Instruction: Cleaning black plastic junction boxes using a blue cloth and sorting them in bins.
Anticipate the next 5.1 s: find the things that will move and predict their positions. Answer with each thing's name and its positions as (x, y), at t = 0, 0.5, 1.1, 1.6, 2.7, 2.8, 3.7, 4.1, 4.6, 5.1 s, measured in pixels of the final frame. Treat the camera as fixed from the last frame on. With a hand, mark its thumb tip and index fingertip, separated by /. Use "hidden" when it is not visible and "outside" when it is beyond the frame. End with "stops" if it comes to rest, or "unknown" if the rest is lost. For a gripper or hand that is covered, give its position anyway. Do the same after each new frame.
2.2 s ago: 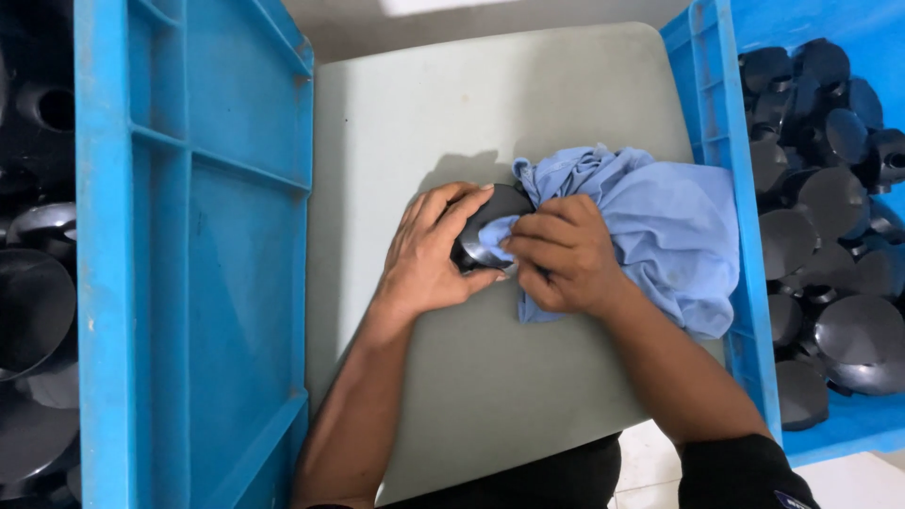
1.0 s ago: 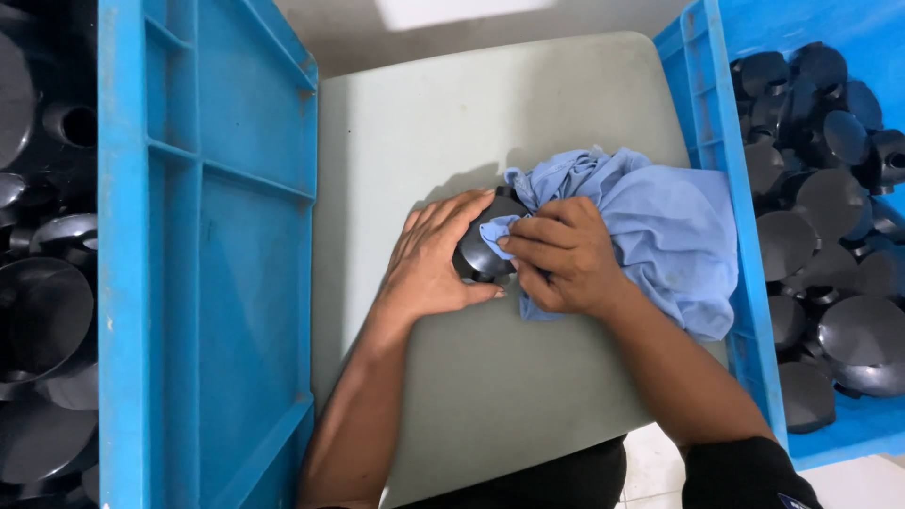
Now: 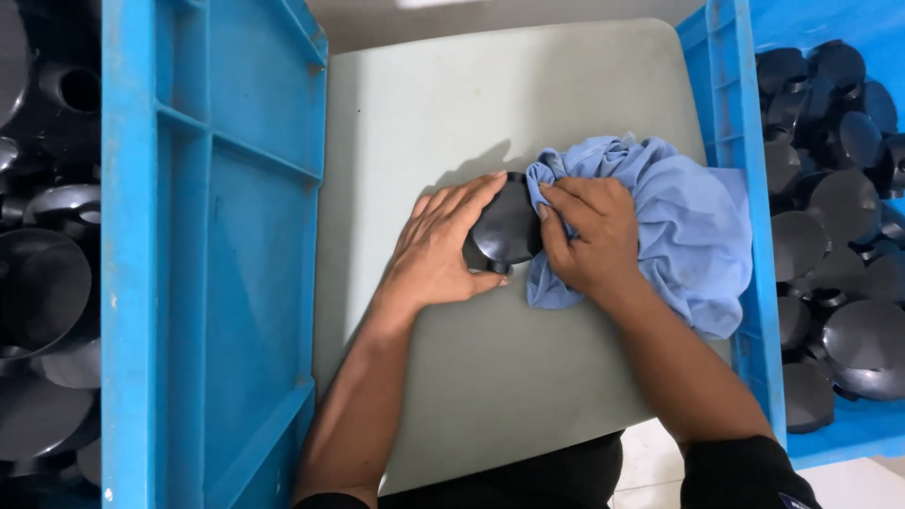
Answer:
left hand: (497, 284)/(505, 176) (504, 279)/(503, 177) (503, 291)/(491, 172) (496, 262)/(493, 176) (508, 263)/(488, 181) (509, 264)/(488, 175) (506, 271)/(509, 188) (507, 272)/(503, 185) (501, 272)/(508, 187) (514, 259)/(491, 178)
right hand: (544, 206)/(538, 191) (531, 220)/(525, 208) (534, 229)/(527, 222) (510, 272)/(499, 261) (543, 226)/(532, 214) (537, 249)/(527, 245) (543, 232)/(546, 230) (526, 255)/(526, 257) (540, 209)/(536, 195) (532, 232)/(533, 223)

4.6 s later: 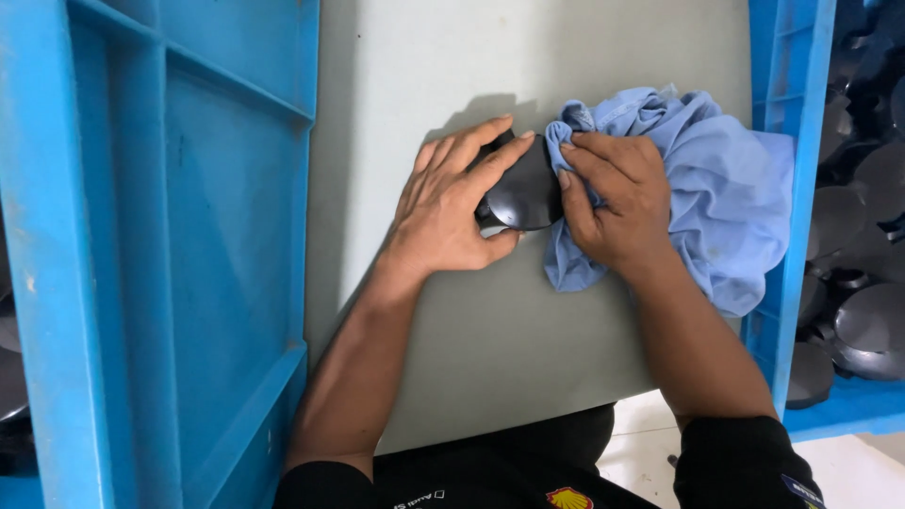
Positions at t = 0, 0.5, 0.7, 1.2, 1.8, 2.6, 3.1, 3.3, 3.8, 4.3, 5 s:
round black plastic junction box: (519, 182) (518, 172) (520, 169) (530, 162) (530, 164) (526, 169) (529, 168) (527, 172) (527, 173) stops
left hand: (511, 236)/(530, 140) (528, 222)/(511, 128) (521, 223)/(511, 124) (517, 228)/(513, 126) (528, 225)/(514, 165) (522, 229)/(527, 146) (531, 233)/(526, 145) (532, 226)/(526, 161) (530, 226)/(526, 146) (528, 218)/(533, 148) (532, 225)/(541, 147)
right hand: (564, 168)/(561, 151) (553, 194)/(554, 183) (540, 214)/(532, 211) (558, 178)/(554, 161) (572, 167)/(568, 148) (570, 166)/(565, 147) (545, 201)/(533, 190) (572, 164)/(567, 143) (539, 224)/(537, 213) (538, 208)/(527, 194) (546, 207)/(537, 197)

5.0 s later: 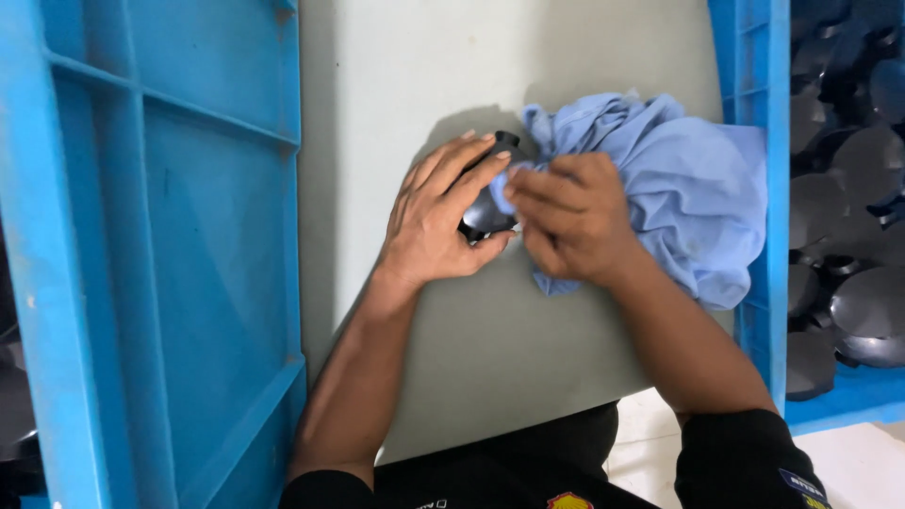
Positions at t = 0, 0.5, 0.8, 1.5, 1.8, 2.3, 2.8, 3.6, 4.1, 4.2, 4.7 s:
left hand: (511, 231)/(509, 157) (499, 239)/(508, 150) (508, 241)/(497, 147) (503, 250)/(504, 148) (493, 242)/(493, 139) (494, 245)/(491, 139) (500, 251)/(486, 131) (501, 237)/(480, 148) (507, 220)/(470, 155) (507, 236)/(470, 151) (503, 207)/(486, 155)
right hand: (519, 213)/(510, 204) (544, 173)/(538, 158) (523, 200)/(517, 198) (521, 199)/(513, 192) (504, 239)/(498, 215) (485, 240)/(511, 151) (474, 254)/(493, 163) (493, 246)/(500, 184) (497, 245)/(522, 167) (503, 222)/(535, 160) (527, 193)/(546, 177)

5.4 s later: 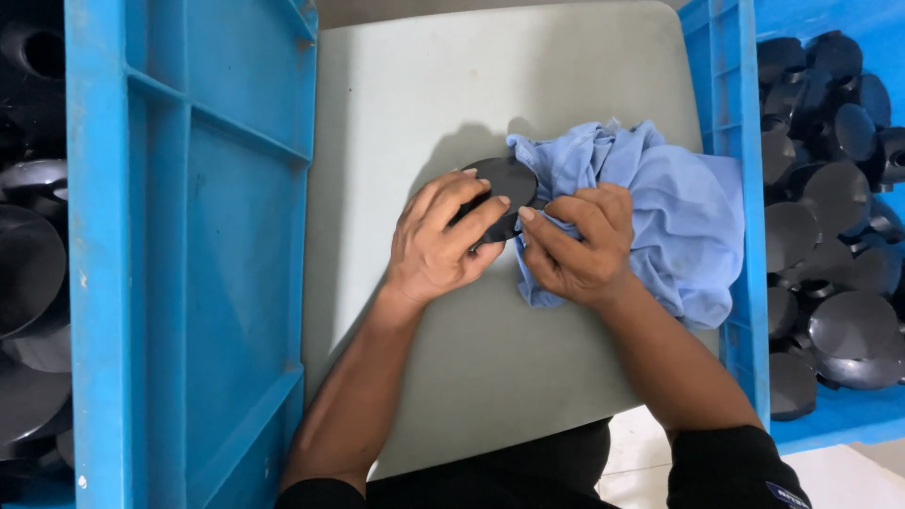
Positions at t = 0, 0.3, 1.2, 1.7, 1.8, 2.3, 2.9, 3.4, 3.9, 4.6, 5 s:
left hand: (504, 227)/(505, 201) (513, 235)/(520, 209) (515, 243)/(528, 205) (514, 231)/(504, 191) (517, 234)/(506, 197) (520, 244)/(521, 211) (502, 231)/(514, 201) (507, 226)/(505, 198) (498, 224)/(504, 191) (508, 221)/(496, 195) (507, 222)/(497, 196)
right hand: (529, 226)/(525, 215) (556, 200)/(557, 206) (535, 245)/(532, 249) (541, 247)/(544, 242) (534, 253)/(539, 251) (524, 250)/(537, 229) (546, 224)/(543, 217) (550, 242)/(529, 249) (529, 236)/(512, 240) (544, 229)/(526, 234) (546, 237)/(523, 241)

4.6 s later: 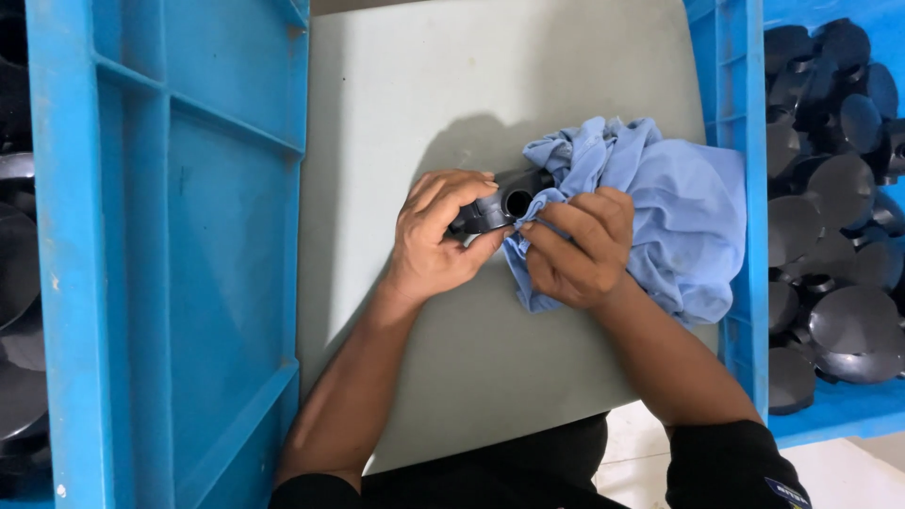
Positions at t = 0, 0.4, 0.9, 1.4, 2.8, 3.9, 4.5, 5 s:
left hand: (506, 216)/(494, 189) (505, 216)/(494, 190) (501, 213)/(514, 203) (509, 217)/(520, 209) (503, 221)/(496, 183) (512, 224)/(514, 191) (500, 220)/(525, 191) (501, 229)/(522, 197)
right hand: (543, 224)/(525, 229) (545, 232)/(521, 236) (546, 229)/(525, 229) (535, 244)/(511, 247) (518, 241)/(499, 218) (547, 219)/(530, 214) (534, 221)/(522, 223) (526, 233)/(524, 223)

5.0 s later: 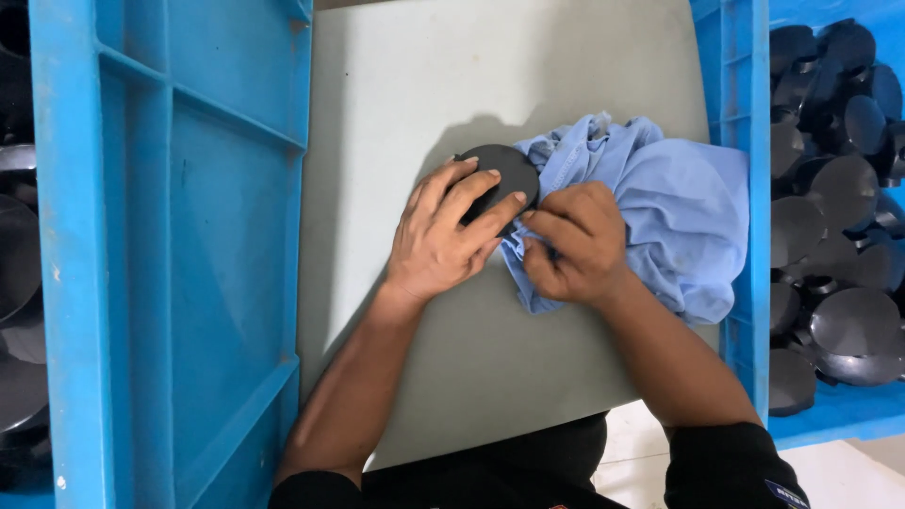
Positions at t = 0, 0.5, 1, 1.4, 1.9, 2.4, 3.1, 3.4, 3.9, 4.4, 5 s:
left hand: (503, 229)/(524, 196) (511, 238)/(526, 193) (510, 234)/(524, 201) (512, 229)/(520, 197) (516, 221)/(505, 181) (513, 228)/(517, 179) (498, 219)/(505, 193) (513, 230)/(515, 202) (506, 217)/(497, 182) (502, 217)/(507, 186) (513, 218)/(506, 185)
right hand: (527, 232)/(526, 222) (533, 236)/(521, 234) (532, 243)/(523, 235) (536, 236)/(534, 216) (541, 220)/(544, 203) (529, 226)/(523, 217) (549, 210)/(554, 223) (523, 244)/(523, 235) (519, 234)/(518, 235) (509, 251)/(499, 238) (523, 232)/(510, 213)

